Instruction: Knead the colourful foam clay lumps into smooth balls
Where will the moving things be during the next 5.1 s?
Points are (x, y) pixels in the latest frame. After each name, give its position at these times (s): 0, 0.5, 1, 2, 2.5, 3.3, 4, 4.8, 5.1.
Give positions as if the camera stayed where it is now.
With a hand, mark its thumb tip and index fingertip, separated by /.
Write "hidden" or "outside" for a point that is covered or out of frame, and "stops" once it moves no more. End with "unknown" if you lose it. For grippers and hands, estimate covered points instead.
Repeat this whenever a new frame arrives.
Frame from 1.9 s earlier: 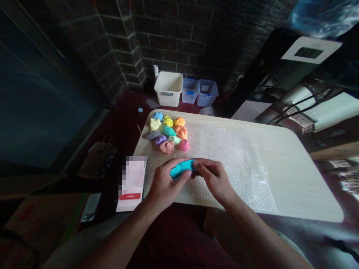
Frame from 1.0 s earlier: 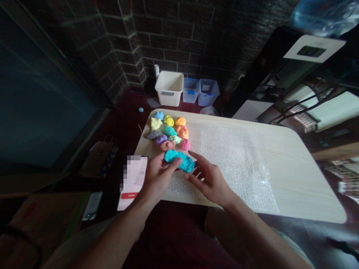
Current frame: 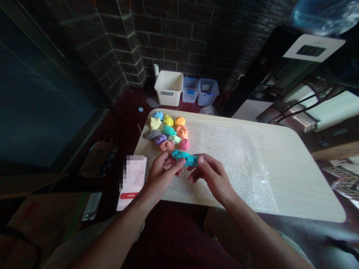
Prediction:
turquoise foam clay lump: (185, 158) (185, 165) (187, 163) (190, 163) (178, 174) (188, 172) (198, 170) (189, 178) (187, 172)
left hand: (187, 158)/(183, 158) (191, 165)/(188, 162) (190, 164)/(188, 156) (189, 162)/(188, 157) (168, 149)/(192, 152) (172, 164)/(197, 163) (194, 167)/(195, 170) (191, 164)/(185, 173) (187, 164)/(184, 167)
right hand: (199, 158)/(191, 164) (194, 164)/(189, 168) (197, 161)/(191, 160) (192, 167)/(192, 159) (195, 177)/(192, 155) (167, 201)/(175, 157) (202, 158)/(201, 170) (187, 175)/(186, 185) (184, 173)/(186, 184)

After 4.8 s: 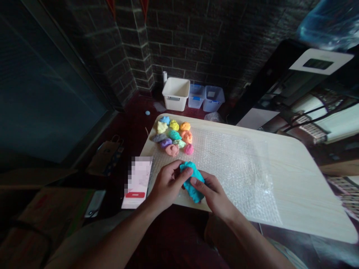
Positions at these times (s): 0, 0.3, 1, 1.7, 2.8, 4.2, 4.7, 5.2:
turquoise foam clay lump: (192, 182) (190, 175) (196, 171) (197, 176) (190, 184) hidden hidden (174, 191)
left hand: (195, 168)/(188, 176) (190, 168)/(188, 171) (194, 178)/(197, 162) (197, 179)/(196, 180) (185, 165)/(185, 181) (180, 164)/(199, 167) (171, 163)/(191, 169) (171, 153)/(200, 162)
right hand: (190, 178)/(189, 188) (188, 176)/(189, 187) (197, 168)/(192, 172) (195, 180)/(198, 184) (183, 191)/(191, 192) (170, 179)/(173, 186) (166, 181)/(171, 193) (163, 186)/(161, 175)

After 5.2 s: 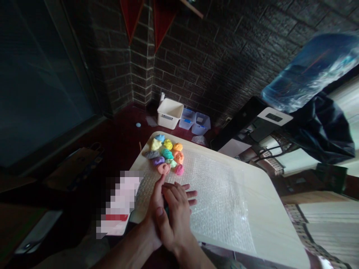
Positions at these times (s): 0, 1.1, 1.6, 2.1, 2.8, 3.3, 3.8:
turquoise foam clay lump: (167, 211) (183, 200) (186, 200) (181, 200) (182, 195) (180, 190) hidden
left hand: (168, 172)/(191, 183) (181, 187)/(181, 197) (187, 190)/(184, 200) (179, 178)/(177, 191) (181, 181)/(180, 192) (166, 170)/(176, 183) (174, 180)/(191, 191)
right hand: (159, 206)/(155, 194) (186, 177)/(185, 200) (190, 178)/(189, 200) (185, 181)/(181, 203) (187, 183)/(180, 200) (182, 189)/(179, 193) (173, 193)/(163, 198)

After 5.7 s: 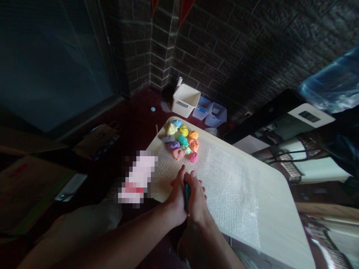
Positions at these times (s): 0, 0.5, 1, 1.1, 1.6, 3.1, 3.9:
turquoise foam clay lump: (187, 194) (188, 196) (190, 197) (193, 202) (187, 218) (188, 222) (199, 192)
right hand: (191, 175)/(179, 177) (191, 181)/(181, 181) (207, 168)/(181, 184) (205, 170)/(188, 182) (192, 177)/(181, 185) (200, 180)/(185, 188) (205, 169)/(201, 184)

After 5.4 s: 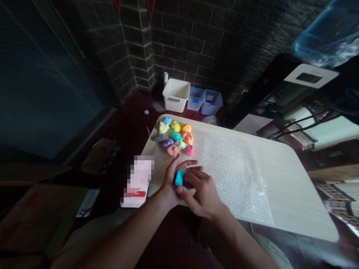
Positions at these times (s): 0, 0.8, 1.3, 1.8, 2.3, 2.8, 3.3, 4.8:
turquoise foam clay lump: (180, 178) (184, 199) (189, 192) (182, 195) (200, 168) (196, 164) (196, 163) (193, 164)
left hand: (185, 154)/(196, 164) (180, 160)/(205, 174) (180, 159)/(206, 169) (176, 160)/(201, 169) (205, 169)/(204, 171) (196, 166)/(196, 176) (198, 163)/(196, 173) (194, 157)/(194, 167)
right hand: (181, 185)/(185, 190) (182, 178)/(182, 193) unknown

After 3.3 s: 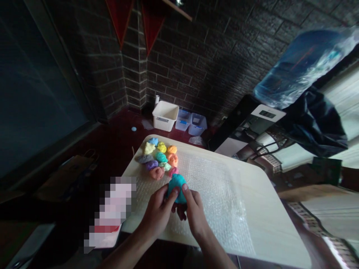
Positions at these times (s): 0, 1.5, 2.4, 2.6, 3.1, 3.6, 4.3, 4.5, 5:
turquoise foam clay lump: (178, 188) (174, 189) (170, 198) (173, 205) (173, 207) (178, 189) (174, 193) stops
left hand: (180, 188)/(177, 199) (176, 182)/(176, 192) (170, 179)/(171, 187) (175, 187)/(172, 198) (174, 185)/(175, 199) (181, 185)/(179, 188) (179, 184)/(174, 192) (174, 182)/(173, 185) (171, 181)/(173, 187)
right hand: (183, 183)/(175, 209) (182, 187)/(175, 199) (174, 190)/(173, 209) (179, 188)/(170, 203) (177, 188)/(172, 203) (186, 184)/(184, 176) (179, 192)/(180, 177) (176, 192)/(176, 180) (173, 195)/(178, 176)

